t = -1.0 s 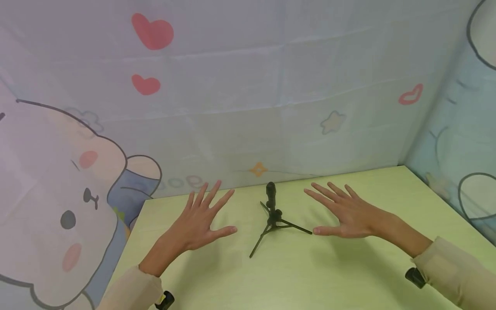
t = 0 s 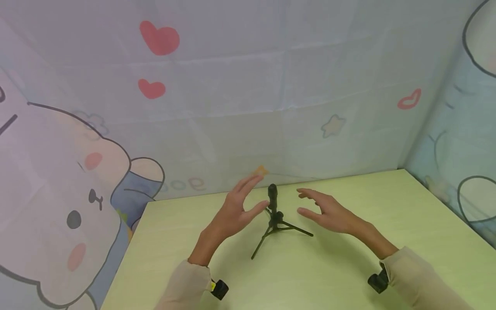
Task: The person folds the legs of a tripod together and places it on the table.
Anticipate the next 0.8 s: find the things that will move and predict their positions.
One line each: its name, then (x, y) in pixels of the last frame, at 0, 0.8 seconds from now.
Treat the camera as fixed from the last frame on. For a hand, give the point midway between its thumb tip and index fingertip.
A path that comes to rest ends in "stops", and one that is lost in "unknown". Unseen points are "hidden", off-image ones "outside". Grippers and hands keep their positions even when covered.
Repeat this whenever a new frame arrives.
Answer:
left hand: (263, 188) (274, 191)
right hand: (293, 198) (285, 217)

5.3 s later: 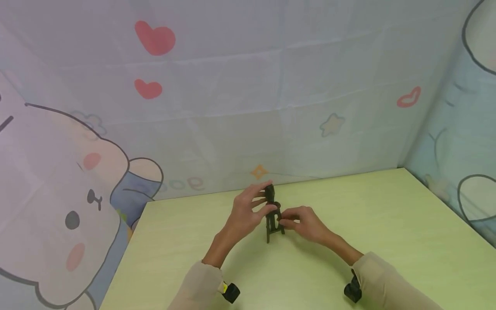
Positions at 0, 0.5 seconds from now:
left hand: (270, 193) (262, 221)

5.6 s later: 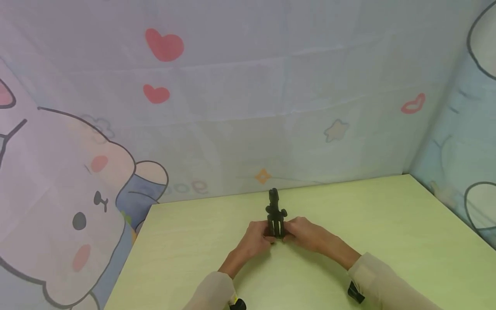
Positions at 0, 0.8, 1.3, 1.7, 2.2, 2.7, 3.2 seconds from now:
black mini tripod: (275, 215) (277, 216) (276, 219) (274, 220) (274, 221) (277, 223) (277, 225)

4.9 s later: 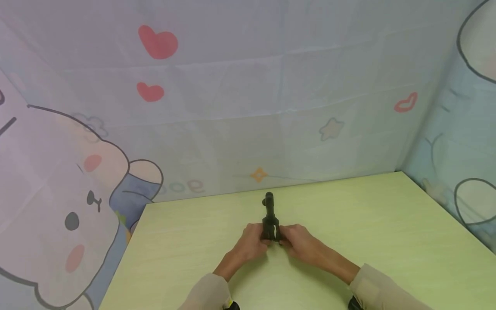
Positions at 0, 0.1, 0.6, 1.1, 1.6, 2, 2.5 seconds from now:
left hand: (266, 235) (265, 235) (266, 235) (268, 233) (264, 226) (262, 200) (270, 199)
right hand: (276, 236) (276, 236) (275, 235) (271, 230) stops

